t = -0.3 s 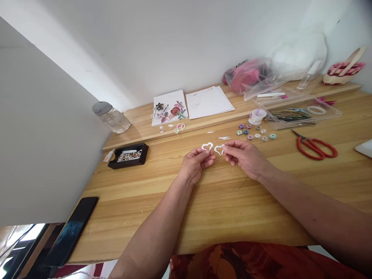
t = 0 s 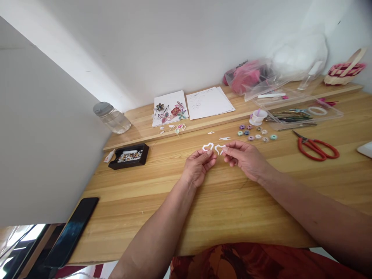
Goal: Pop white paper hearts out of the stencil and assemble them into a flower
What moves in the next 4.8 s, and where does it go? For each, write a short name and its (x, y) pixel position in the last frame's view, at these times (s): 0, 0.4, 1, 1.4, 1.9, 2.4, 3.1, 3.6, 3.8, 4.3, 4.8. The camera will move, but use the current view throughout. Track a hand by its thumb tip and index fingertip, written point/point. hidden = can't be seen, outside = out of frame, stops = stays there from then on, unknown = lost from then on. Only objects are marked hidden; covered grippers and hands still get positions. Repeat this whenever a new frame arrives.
white paper heart outline: (208, 147) (207, 148) (207, 147) (207, 147) (207, 146) (208, 147) (208, 148) (207, 148) (211, 149) (215, 151) (215, 152)
white paper heart outline: (220, 150) (219, 149) (218, 149) (218, 150) (220, 148) (219, 149) (218, 151) (218, 152) (220, 155) (223, 158) (223, 160)
left hand: (212, 151)/(209, 152) (213, 151)/(209, 152) (214, 151)/(208, 152) (214, 152)/(208, 150) (212, 151)/(208, 151) (214, 152)/(209, 151) (215, 150)/(208, 149) (215, 151)/(208, 149) (218, 152)/(211, 150) (222, 154)/(214, 151) (223, 154)/(215, 152)

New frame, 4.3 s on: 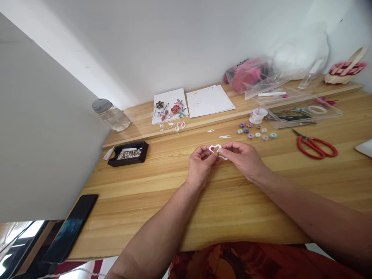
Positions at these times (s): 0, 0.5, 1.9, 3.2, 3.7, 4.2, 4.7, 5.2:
left hand: (222, 152)/(214, 149) (223, 152)/(215, 150) (223, 153)/(218, 156) (223, 152)/(219, 157) (222, 151)/(219, 157) (221, 151)/(217, 157) (218, 149)/(212, 154) (218, 149)/(213, 154)

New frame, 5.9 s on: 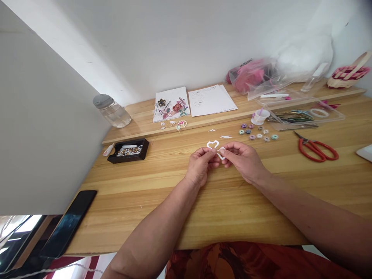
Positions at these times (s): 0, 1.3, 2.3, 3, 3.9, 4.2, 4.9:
white paper heart outline: (213, 145) (197, 139) (198, 139) (199, 139) (196, 139) stops
white paper heart outline: (221, 154) (206, 145) (207, 145) (208, 145) (206, 144) stops
left hand: (219, 149)/(214, 153) (203, 140)/(201, 147) (204, 140)/(201, 146) (206, 142)/(203, 147) (203, 141)/(200, 147) stops
right hand: (218, 150)/(222, 152) (221, 146)/(225, 149) (220, 147)/(223, 151) (279, 109)/(270, 117) (242, 131)/(241, 128) (240, 133)/(238, 131) (237, 134)/(236, 133)

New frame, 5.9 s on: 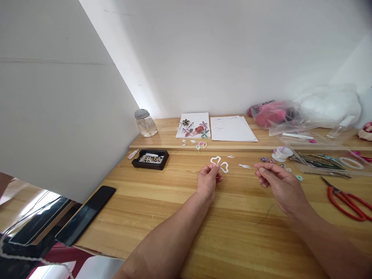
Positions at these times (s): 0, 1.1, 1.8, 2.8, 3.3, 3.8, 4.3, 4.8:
white paper heart outline: (216, 160) (217, 161) (218, 162) (234, 170) (227, 167) (235, 172) (240, 176) (229, 175)
white paper heart outline: (224, 167) (226, 167) (227, 169) (239, 181) (237, 184) stops
left hand: (222, 163)/(217, 169) (223, 164)/(218, 170) (224, 165)/(219, 170) (238, 174)/(231, 179) (232, 170)/(225, 174) (239, 175)/(232, 179) (239, 174)/(233, 174) (229, 174)/(225, 174)
right hand: (258, 168)/(255, 166) (256, 168)/(253, 168) (256, 168)/(252, 167) (242, 177)/(241, 178) (241, 180)/(241, 182) (242, 176)/(240, 178) (242, 177)/(243, 182) (260, 171)/(260, 175)

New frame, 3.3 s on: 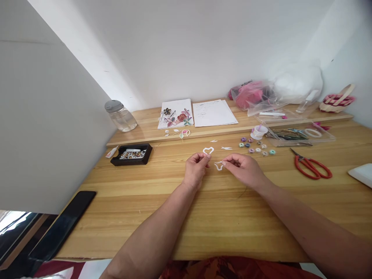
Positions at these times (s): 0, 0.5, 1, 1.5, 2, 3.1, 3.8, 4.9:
white paper heart outline: (208, 151) (215, 155) (220, 158) (211, 158) stops
small teal thread bobbin: hidden hidden hidden (244, 161) (244, 161) (226, 161) (223, 158) (222, 159)
left hand: (213, 154)/(208, 158) (219, 157)/(214, 162) (219, 156)/(215, 157) (212, 158)/(208, 158) (200, 147)/(204, 159) (229, 166)/(226, 158) (223, 162)/(221, 157) (225, 163)/(220, 158)
right hand: (223, 162)/(222, 164) (222, 158)/(221, 160) (222, 158)/(224, 163) (239, 150)/(239, 155) (245, 159)/(245, 157) (227, 159)/(223, 161) (226, 161)/(222, 158) (224, 160)/(220, 156)

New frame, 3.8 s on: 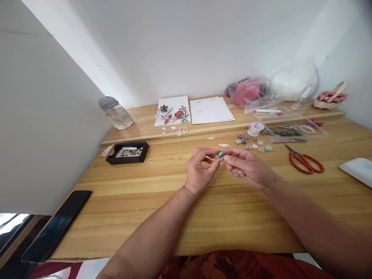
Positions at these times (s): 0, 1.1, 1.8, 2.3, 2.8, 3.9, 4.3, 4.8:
left hand: (221, 159)/(219, 153) (223, 159)/(218, 154) (196, 145)/(201, 147) (196, 144)/(203, 151) (203, 147)/(203, 146) (194, 144)/(202, 156) (195, 144)/(203, 154) (197, 144)/(204, 152)

